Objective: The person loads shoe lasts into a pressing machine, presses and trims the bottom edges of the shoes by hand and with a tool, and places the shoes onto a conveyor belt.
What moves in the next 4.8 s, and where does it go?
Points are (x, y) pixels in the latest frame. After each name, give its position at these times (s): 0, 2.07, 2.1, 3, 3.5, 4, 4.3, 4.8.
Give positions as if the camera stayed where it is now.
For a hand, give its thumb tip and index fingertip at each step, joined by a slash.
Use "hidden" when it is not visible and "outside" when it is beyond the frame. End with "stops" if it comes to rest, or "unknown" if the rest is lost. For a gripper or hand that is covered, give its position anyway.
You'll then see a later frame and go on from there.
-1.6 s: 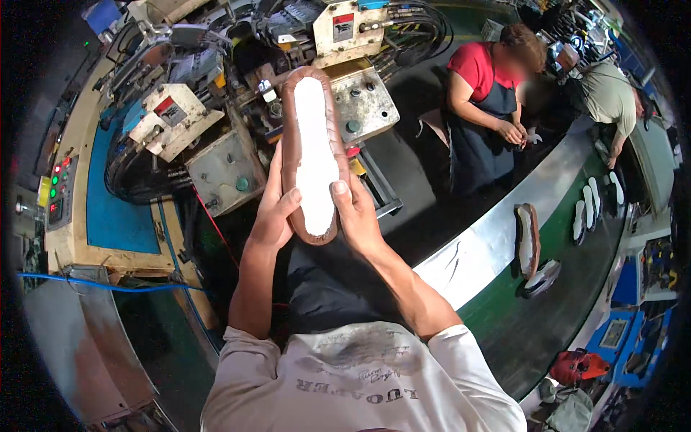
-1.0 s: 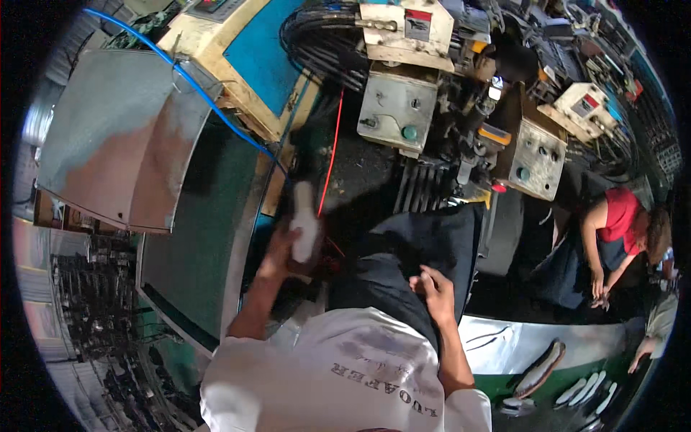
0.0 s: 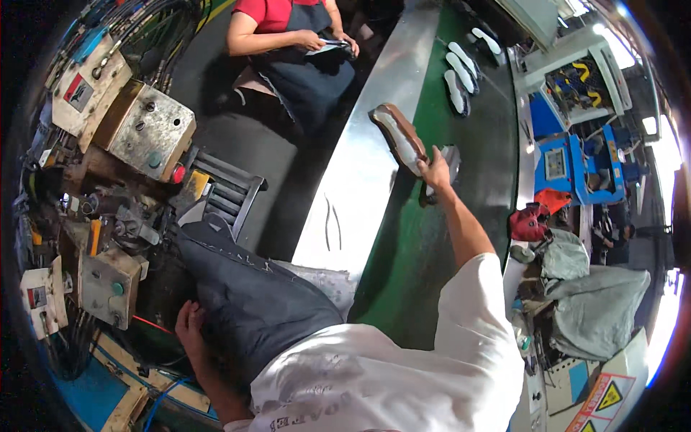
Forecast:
brown shoe with white insole: (401, 138) (212, 289) (212, 290) (54, 202) (60, 221) (51, 202) (44, 186) (34, 191)
left hand: (191, 311)/(189, 301) (182, 255)/(185, 247) (181, 257)/(183, 250) (73, 330)/(63, 325) (73, 326)/(64, 325) (74, 329)/(67, 327) (72, 333)/(65, 328) (72, 337)/(64, 331)
right hand: (417, 162)/(433, 146) (266, 313)/(229, 307) (266, 314)/(230, 309) (90, 235)/(63, 220) (99, 250)/(69, 238) (83, 239)/(54, 224) (62, 225)/(39, 203) (52, 228)/(33, 208)

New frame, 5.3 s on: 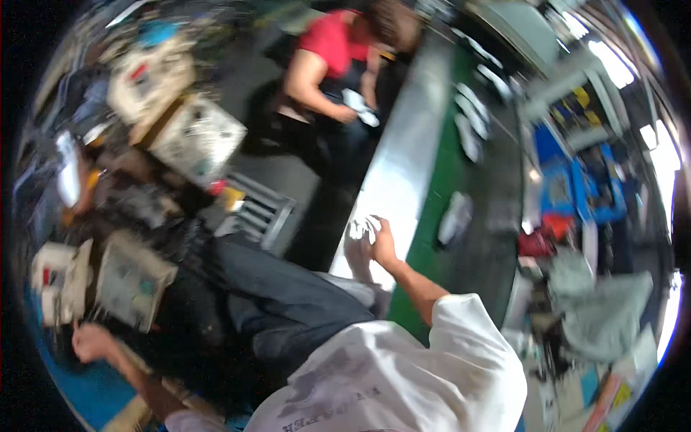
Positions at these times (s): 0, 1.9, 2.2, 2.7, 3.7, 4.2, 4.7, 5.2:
black shoe with white insole: (455, 219) (272, 307) (275, 306) (280, 306) (256, 298) (256, 286) (261, 283) (263, 284)
metal lasting pliers: (363, 227) (363, 227) (363, 227) (363, 227) (363, 227) (365, 227) (259, 280) (265, 275)
left hand: (79, 331)/(73, 326) (221, 276)/(220, 268) (229, 282)/(225, 268) (233, 280)/(229, 265) (251, 309)/(241, 295) (257, 291)/(232, 287) (264, 294)/(233, 292) (246, 283)/(239, 289)
right hand: (363, 236)/(361, 220) (239, 282)/(238, 261) (242, 275)/(242, 263) (252, 289)/(246, 256) (336, 240)/(347, 224) (371, 227)/(367, 234) (277, 276)/(286, 267) (286, 273)/(299, 264)

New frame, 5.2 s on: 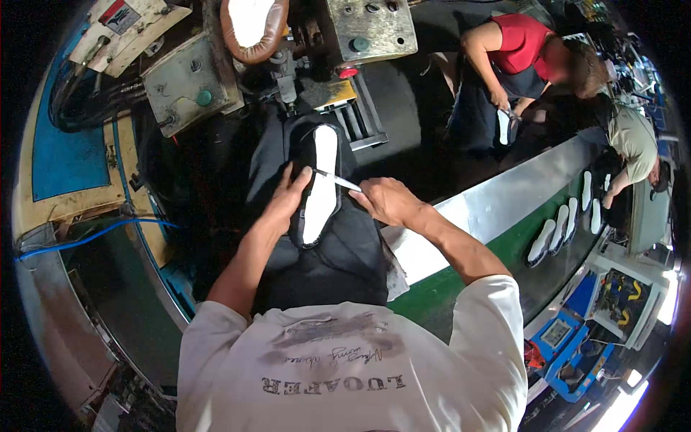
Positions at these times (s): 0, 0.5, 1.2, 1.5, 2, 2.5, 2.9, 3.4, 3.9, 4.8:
black shoe with white insole: (321, 185) (319, 183) (319, 183) (314, 184) (295, 207) (331, 189) (333, 189) (331, 186) (338, 194) (331, 198)
metal lasting pliers: (340, 181) (330, 157) (296, 240) (293, 251) (319, 264) (331, 235) (336, 227) (336, 214) (361, 198) (353, 185)
left hand: (311, 171)/(293, 170) (310, 183)/(289, 169) (320, 228)/(294, 179) (316, 227)/(291, 181) (308, 171)/(300, 134) (324, 229)/(302, 194) (320, 221)/(305, 188) (319, 206)/(303, 175) (329, 197)/(312, 168) (335, 200)/(315, 158)
right hand: (355, 196)/(372, 198) (337, 171)/(353, 174) (330, 225)/(346, 225) (327, 214)/(343, 219) (362, 217)/(364, 210) (354, 231)/(357, 212) (355, 230)/(371, 226) (349, 216)/(360, 211) (367, 207)/(379, 205) (366, 201)/(375, 188)

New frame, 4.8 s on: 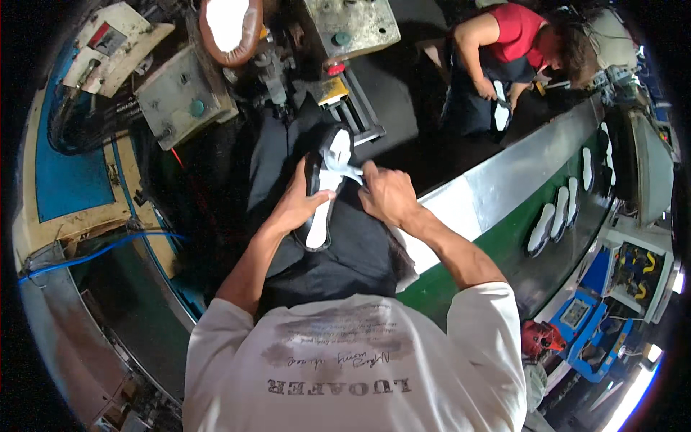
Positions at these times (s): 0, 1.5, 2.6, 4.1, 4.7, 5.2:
brown shoe with white insole: (230, 24) (230, 24) (177, 141) (239, 189) (132, 281) hidden
black shoe with white insole: (328, 188) (331, 187) outside outside outside outside
metal lasting pliers: (344, 168) (431, 236) stops
left hand: (332, 189)/(309, 150) (289, 152)/(290, 152) (157, 159)/(174, 132) (226, 202)/(223, 183) (144, 276)/(134, 272) (258, 149)/(260, 122)
right hand: (364, 186)/(372, 173) (362, 239)/(337, 217) (239, 18)/outside outside (381, 142)/(376, 128) (425, 210)/(427, 202)

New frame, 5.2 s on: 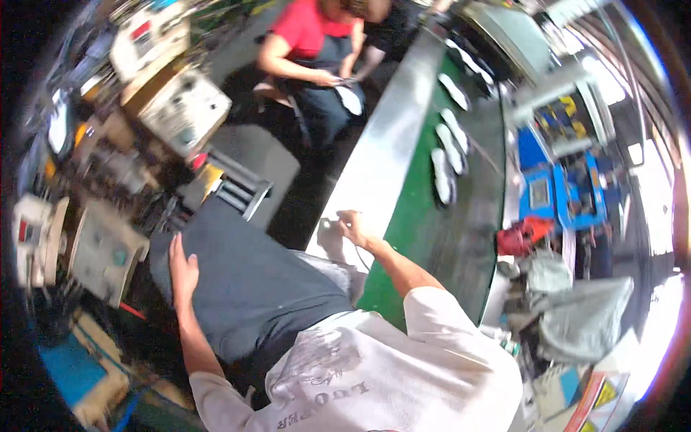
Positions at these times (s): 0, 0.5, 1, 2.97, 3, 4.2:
black shoe with white insole: (443, 177) (443, 177) (449, 175) (254, 283) (254, 283) (240, 264)
metal lasting pliers: (356, 248) (356, 248) (356, 248) (356, 248) (356, 248) (363, 234)
left hand: (189, 262)/(178, 240) (178, 223)/(173, 209) (165, 308)/(161, 301) (217, 250)/(216, 234) (217, 250)/(215, 234) (246, 269)/(221, 262)
right hand: (343, 224)/(341, 217) (451, 233)/(461, 231) (442, 187)/(455, 186) (234, 260)/(228, 226) (233, 260)/(228, 226) (368, 252)/(377, 236)

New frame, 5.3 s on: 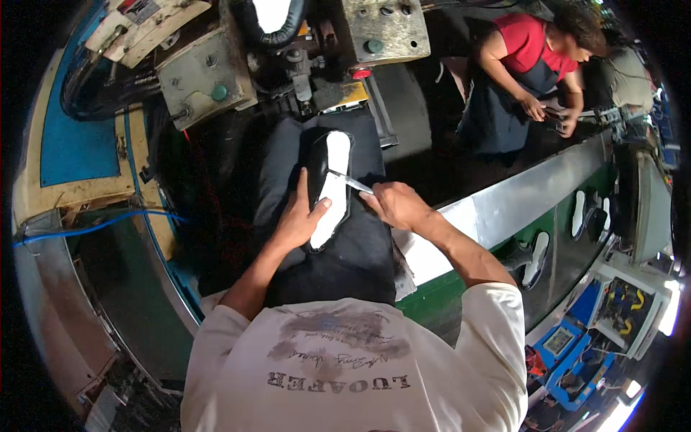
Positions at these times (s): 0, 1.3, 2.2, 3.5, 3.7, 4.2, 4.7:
black shoe with white insole: (330, 190) (330, 190) (348, 183) (339, 186) stops
metal lasting pliers: (353, 184) (324, 217) (359, 213) (355, 181) (361, 186) (360, 174) (358, 183)
left hand: (326, 200)/(300, 169) (328, 234)/(302, 185) (337, 226)/(317, 185) (337, 195)/(316, 174) (339, 191)/(322, 161) (345, 186)/(327, 156) (343, 196)/(321, 156)
right hand: (364, 199)/(379, 201) (339, 230)/(356, 232) (379, 229)/(381, 210) (371, 200)/(376, 194) (373, 202)/(380, 195) (378, 194)/(386, 179) (372, 197)/(381, 186)

